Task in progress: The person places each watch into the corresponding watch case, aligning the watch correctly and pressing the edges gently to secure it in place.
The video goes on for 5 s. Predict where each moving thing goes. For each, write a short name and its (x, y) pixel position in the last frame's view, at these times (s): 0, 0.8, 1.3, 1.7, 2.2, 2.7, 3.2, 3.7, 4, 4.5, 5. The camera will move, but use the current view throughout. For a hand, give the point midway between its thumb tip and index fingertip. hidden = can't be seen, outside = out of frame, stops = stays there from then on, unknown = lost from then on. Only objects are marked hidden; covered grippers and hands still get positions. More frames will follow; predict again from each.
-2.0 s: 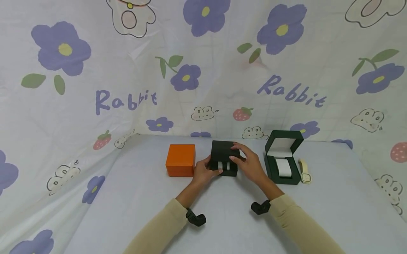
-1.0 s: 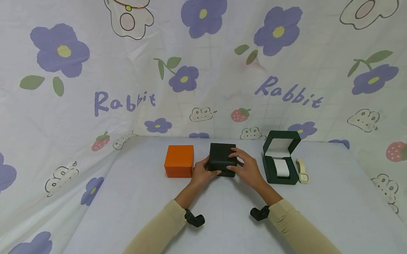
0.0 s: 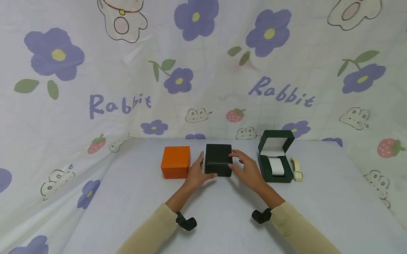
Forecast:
left hand: (212, 159) (220, 154) (230, 155) (240, 155) (251, 154) (260, 155) (262, 157) (265, 158) (266, 159) (270, 161) (272, 162)
right hand: (230, 157) (248, 158) (259, 159) (269, 158) (284, 157) (295, 156) (305, 157) (306, 160) (299, 165) (295, 168) (294, 170)

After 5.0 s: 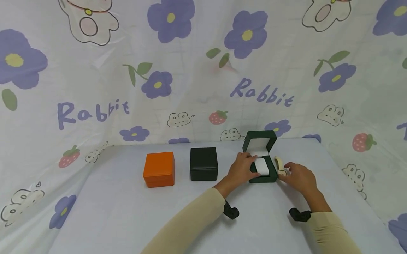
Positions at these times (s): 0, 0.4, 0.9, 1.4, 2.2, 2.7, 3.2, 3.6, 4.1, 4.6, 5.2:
white watch cushion: (261, 167) (262, 167) (262, 167) (262, 167) (263, 166) (263, 164) (255, 161) (246, 162) (238, 162) (227, 159) (219, 159)
cream wristwatch: (282, 171) (281, 172) (282, 171) (282, 172) (283, 171) (284, 171) (290, 163) (285, 162) (269, 162) (254, 156) (236, 152)
left hand: (257, 162) (257, 165) (257, 166) (257, 166) (258, 161) (260, 159) (253, 157) (244, 157) (237, 157) (227, 155) (219, 155)
right hand: (278, 169) (279, 171) (279, 172) (279, 172) (280, 173) (281, 172) (287, 162) (281, 159) (266, 158) (252, 153) (235, 150)

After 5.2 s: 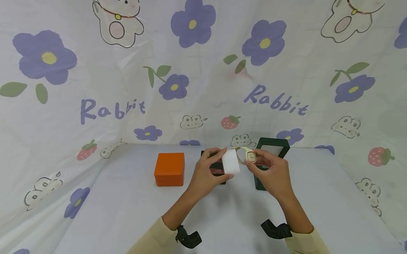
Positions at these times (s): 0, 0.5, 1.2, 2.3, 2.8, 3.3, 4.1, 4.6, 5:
cream wristwatch: (250, 156) (242, 158) (236, 159) (233, 160) (235, 159) (233, 159) (235, 162) stops
right hand: (247, 154) (239, 156) (234, 157) (235, 157) (235, 156) (235, 156) (233, 160) stops

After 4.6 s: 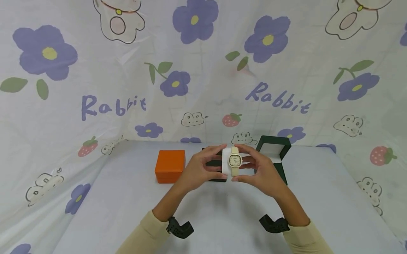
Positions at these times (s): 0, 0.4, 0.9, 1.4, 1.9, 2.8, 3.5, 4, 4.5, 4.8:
white watch cushion: (231, 162) (231, 161) (231, 162) (232, 162) (233, 161) (234, 162) (237, 164) (246, 165) (254, 166) (259, 165)
cream wristwatch: (235, 161) (235, 162) (234, 162) (234, 162) (234, 161) (236, 161) (238, 162) (248, 163) (256, 162) (260, 161)
left hand: (228, 157) (228, 157) (229, 157) (230, 158) (230, 158) (231, 158) (233, 159) (242, 160) (249, 161) (253, 160)
right hand: (235, 159) (234, 159) (232, 159) (233, 158) (234, 158) (234, 159) (241, 162) (249, 163) (256, 163) (260, 162)

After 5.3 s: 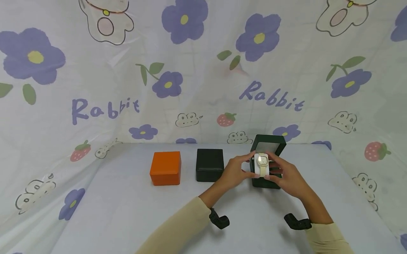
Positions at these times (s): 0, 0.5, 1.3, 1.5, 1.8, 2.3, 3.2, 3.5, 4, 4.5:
white watch cushion: (261, 164) (266, 166) (268, 167) (268, 167) (267, 168) (267, 169) (267, 171) (267, 171) (266, 176) (266, 176)
cream wristwatch: (263, 161) (266, 162) (269, 163) (269, 164) (268, 164) (267, 166) (268, 167) (268, 168) (268, 173) (268, 173)
right hand: (262, 161) (266, 162) (268, 163) (269, 164) (268, 164) (268, 165) (268, 166) (268, 166) (283, 144) (276, 135)

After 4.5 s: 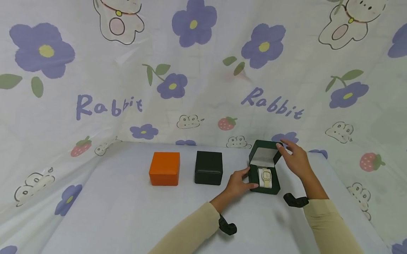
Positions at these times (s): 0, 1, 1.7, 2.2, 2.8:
right hand: (275, 140) (273, 150) (272, 162) (271, 169) (269, 174)

